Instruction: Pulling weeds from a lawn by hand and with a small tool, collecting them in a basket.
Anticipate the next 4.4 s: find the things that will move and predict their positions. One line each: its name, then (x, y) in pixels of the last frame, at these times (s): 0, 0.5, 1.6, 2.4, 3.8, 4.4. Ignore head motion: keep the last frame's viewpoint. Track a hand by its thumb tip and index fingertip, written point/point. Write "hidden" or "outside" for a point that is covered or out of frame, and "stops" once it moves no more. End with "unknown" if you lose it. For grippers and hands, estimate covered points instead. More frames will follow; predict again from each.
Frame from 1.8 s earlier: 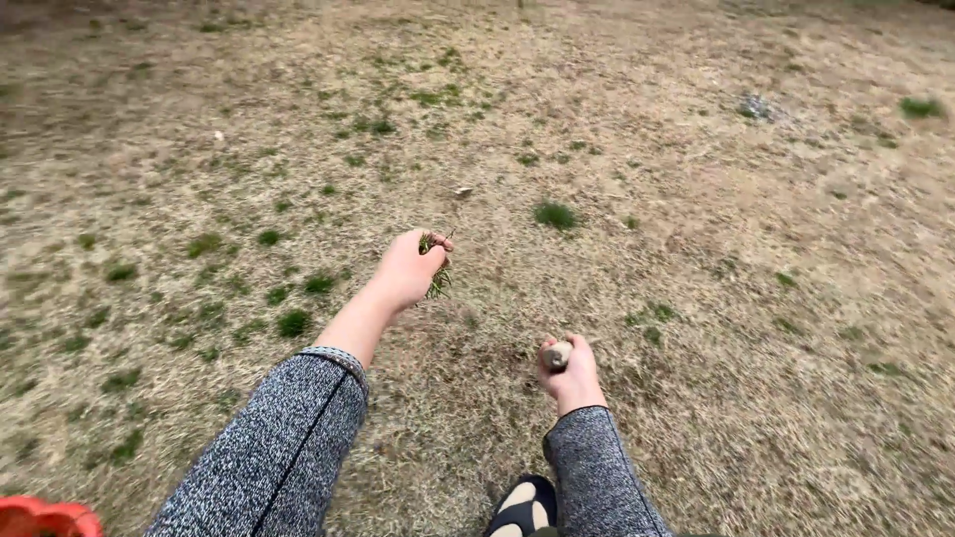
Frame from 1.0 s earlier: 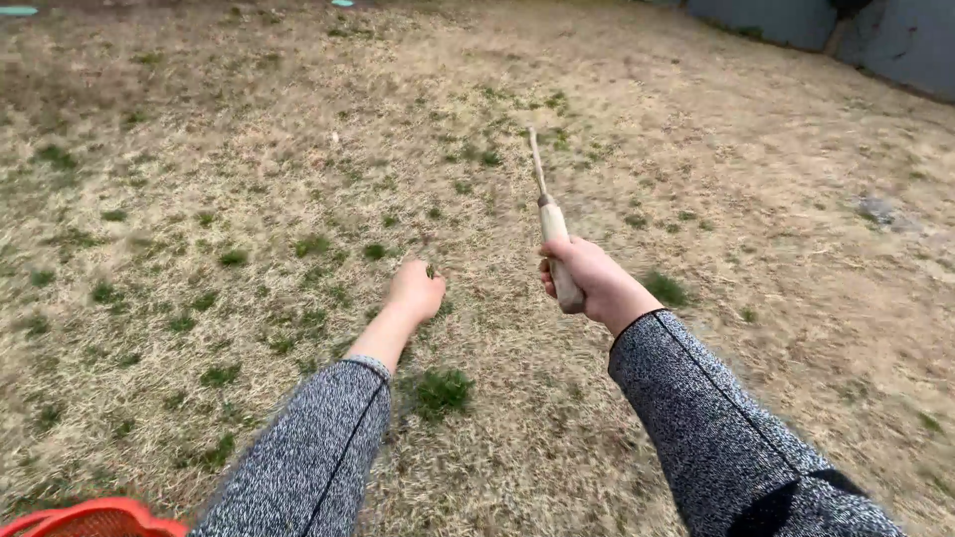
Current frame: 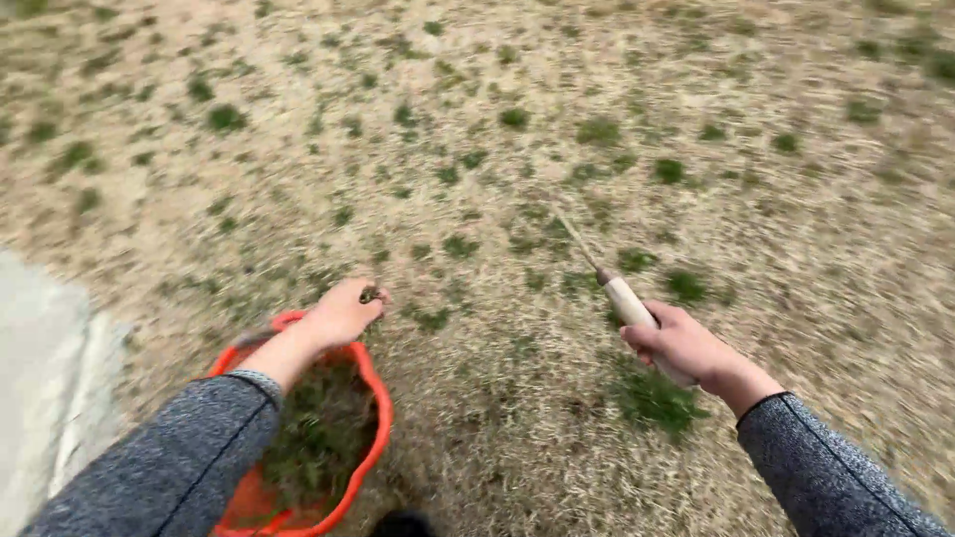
wooden-handled weeding fork: (609, 282) (493, 273) (691, 427) (610, 431) (602, 448) (594, 450)
left hand: (380, 296)/(379, 293) (293, 393)/(285, 380) (513, 360)/(513, 353) (483, 453)/(517, 415) (478, 362)/(478, 367) (490, 382)/(519, 360)
right hand: (620, 337)/(624, 337) (509, 326)/(509, 321) (681, 449)/(680, 450) (586, 434)/(599, 453) (581, 436)/(590, 459) (560, 434)/(580, 454)

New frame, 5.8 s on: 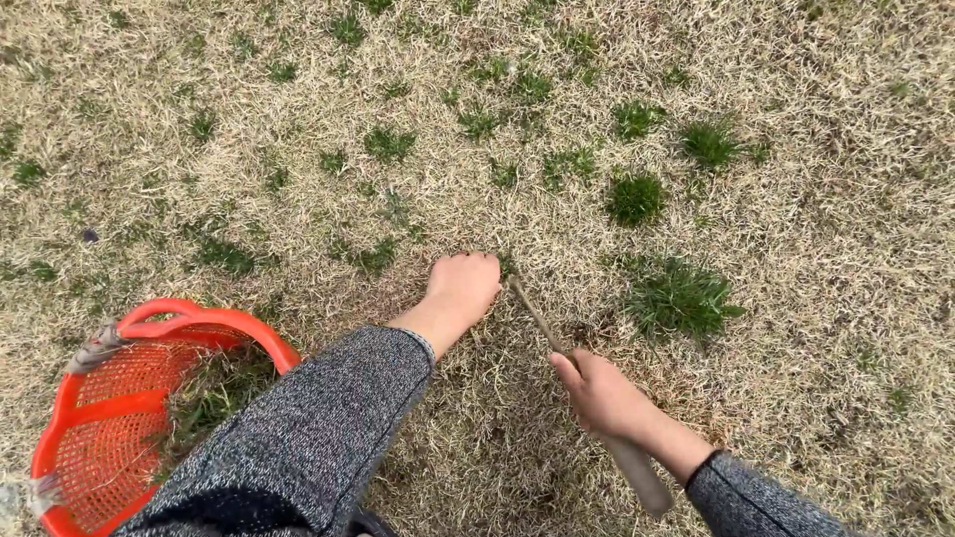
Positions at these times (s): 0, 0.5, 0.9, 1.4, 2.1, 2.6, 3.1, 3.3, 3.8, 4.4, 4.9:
wooden-handled weeding fork: (582, 380) (595, 376) (628, 366) (629, 372) (625, 372) (636, 351) (628, 354) stops
small bunch of weed sprigs: (506, 265) (505, 267) (506, 265) (507, 265) (460, 159) (470, 231) (448, 249) (450, 238) (416, 222) (453, 264) (406, 248)
left hand: (488, 290)/(482, 280) (495, 280)/(492, 288) (502, 284)/(489, 276) (496, 280)/(488, 286) (467, 190)/(461, 210) (465, 245)/(456, 248) (438, 265)/(439, 271) (437, 258)/(437, 272) (416, 253)/(426, 267) (437, 278)/(446, 288) (404, 269)/(408, 284)
right hand: (555, 362)/(566, 390) (570, 360)/(582, 390) (604, 370)/(620, 387) (600, 373)/(618, 387) (601, 374)/(617, 385) (603, 333)/(617, 325) (506, 273)/(507, 268) (515, 270)/(517, 266) (534, 253)/(536, 252) (503, 237)/(500, 233) (535, 266)/(537, 245)

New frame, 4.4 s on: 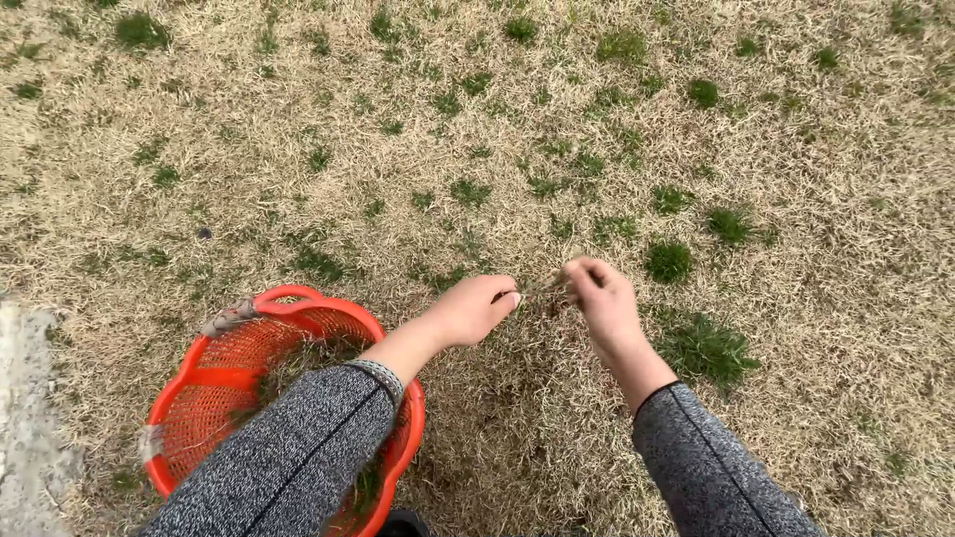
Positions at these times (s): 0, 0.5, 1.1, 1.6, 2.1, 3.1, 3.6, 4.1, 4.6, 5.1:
wooden-handled weeding fork: (665, 388) (665, 388) (665, 388) (665, 388) (665, 388) (604, 400) (587, 397) (617, 390) (626, 394) (614, 392)
small bunch of weed sprigs: (524, 289) (485, 272) (485, 288) (455, 302) (464, 288) hidden hidden hidden hidden hidden
left hand: (510, 300)/(512, 311) (481, 290)/(479, 305) (478, 296)/(479, 313) (451, 274)/(459, 300) (470, 299)/(473, 309) (456, 379)/(486, 356) (448, 386)/(485, 359) (485, 339)/(483, 337) (485, 344)/(487, 338) (462, 308)/(458, 315)
right hand: (568, 273)/(564, 271) (582, 306)/(585, 289) (511, 290)/(516, 265) (447, 329)/(447, 314) (544, 343)/(557, 338) (564, 385)/(567, 382) (539, 375)/(547, 384) (564, 370)/(571, 375) (572, 370)/(577, 382) (561, 366)/(564, 382)

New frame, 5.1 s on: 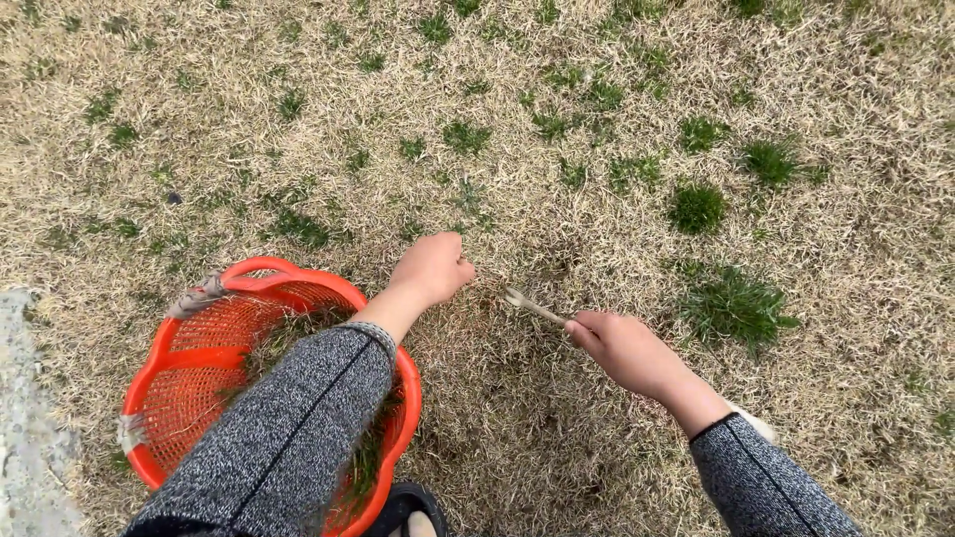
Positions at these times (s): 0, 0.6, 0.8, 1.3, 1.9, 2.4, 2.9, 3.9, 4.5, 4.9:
wooden-handled weeding fork: (634, 361) (619, 331) (599, 327) (645, 296) (673, 288) (641, 318) (501, 333) (515, 278) (549, 296) (562, 302)
left hand: (465, 269)/(460, 276) (468, 283)/(470, 265) (468, 279)/(475, 273) (520, 267)/(512, 251) (513, 272)/(511, 274) (468, 196)/(466, 204) (404, 237)/(404, 226) (442, 257)/(436, 256) (426, 252)/(419, 257) (430, 258)/(429, 266)
right hand: (575, 330)/(578, 346) (576, 309)/(590, 313) (567, 309)/(576, 319) (575, 303)/(582, 318) (607, 308)/(608, 328) (593, 300)/(593, 316) (503, 298)/(513, 301) (508, 298)/(517, 310) (519, 298)/(528, 313) (528, 308)/(532, 321)

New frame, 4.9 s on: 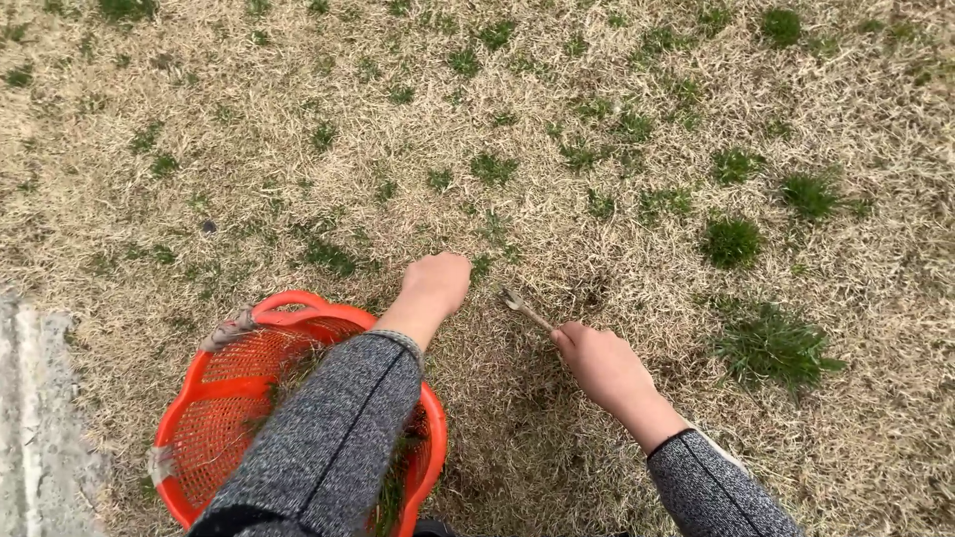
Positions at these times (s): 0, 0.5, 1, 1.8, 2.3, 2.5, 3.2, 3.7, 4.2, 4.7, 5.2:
wooden-handled weeding fork: (609, 370) (607, 370) (598, 352) (614, 329) (585, 343) (602, 339) (618, 353) (613, 337) (547, 376) (544, 357) (561, 351)
small bunch of weed sprigs: hidden (434, 296) (459, 273) hidden hidden hidden hidden (475, 276) (469, 259) (462, 236) (465, 220)
left hand: (455, 286)/(453, 293) (420, 305)/(411, 306) (459, 289)/(445, 299) (466, 274)/(457, 261) (481, 276)/(482, 264) (474, 279)/(473, 266) (474, 283)/(467, 291) (460, 283)/(448, 295) (465, 266)/(456, 279) (457, 250)/(461, 267) (459, 240)/(456, 252)
right hand: (555, 341)/(559, 354) (550, 340)/(555, 356) (542, 318)/(553, 328) (553, 313)/(556, 314) (531, 315)/(535, 334) (540, 310)/(550, 327) (561, 324)/(569, 340) (573, 299)/(571, 305) (530, 346)/(525, 336) (518, 337)/(517, 330) (525, 321)/(528, 325)

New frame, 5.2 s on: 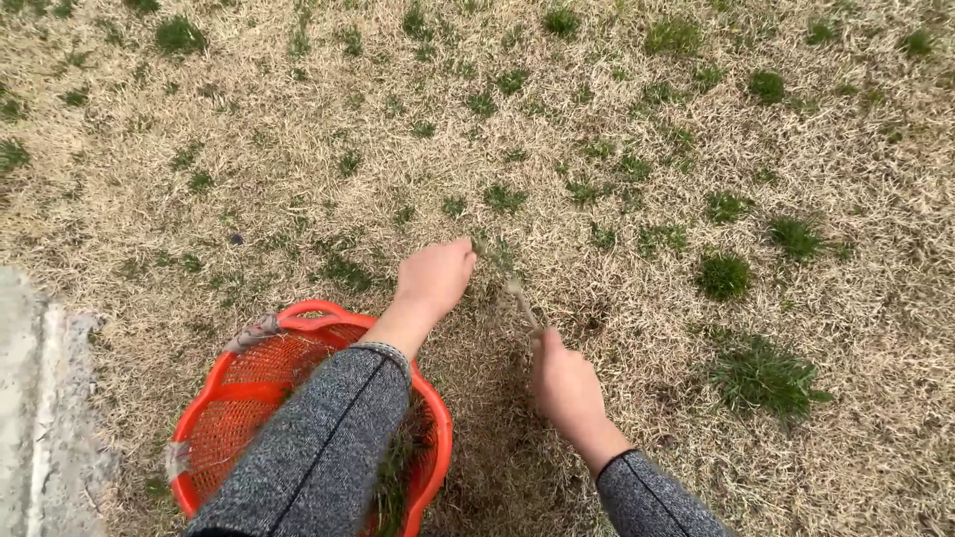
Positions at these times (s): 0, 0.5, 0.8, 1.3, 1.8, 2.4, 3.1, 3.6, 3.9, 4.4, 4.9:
wooden-handled weeding fork: (564, 376) (569, 362) (558, 364) (558, 354) (580, 335) (576, 340) (552, 347) (577, 369) (584, 388) (590, 390) (542, 360)
small bunch of weed sprigs: (477, 248) (395, 324) hidden hidden hidden hidden hidden hidden hidden hidden hidden
left hand: (471, 266)/(467, 278) (420, 320)/(394, 337) (364, 380)/(339, 366) (417, 303)/(410, 308) (429, 313)/(421, 314) (440, 319)/(440, 322) (438, 339)/(447, 340) (456, 306)/(451, 295) (450, 301)/(449, 299) (450, 261)/(440, 275) (408, 270)/(398, 274)
right hand: (531, 346)/(532, 351) (521, 350)/(524, 351) (513, 351)/(518, 349) (520, 344)/(526, 341) (526, 326)/(527, 328) (523, 326)/(527, 329) (505, 338)/(506, 353) (533, 351)/(536, 359) (540, 368)/(541, 380) (547, 370)/(548, 380) (495, 334)/(504, 339)

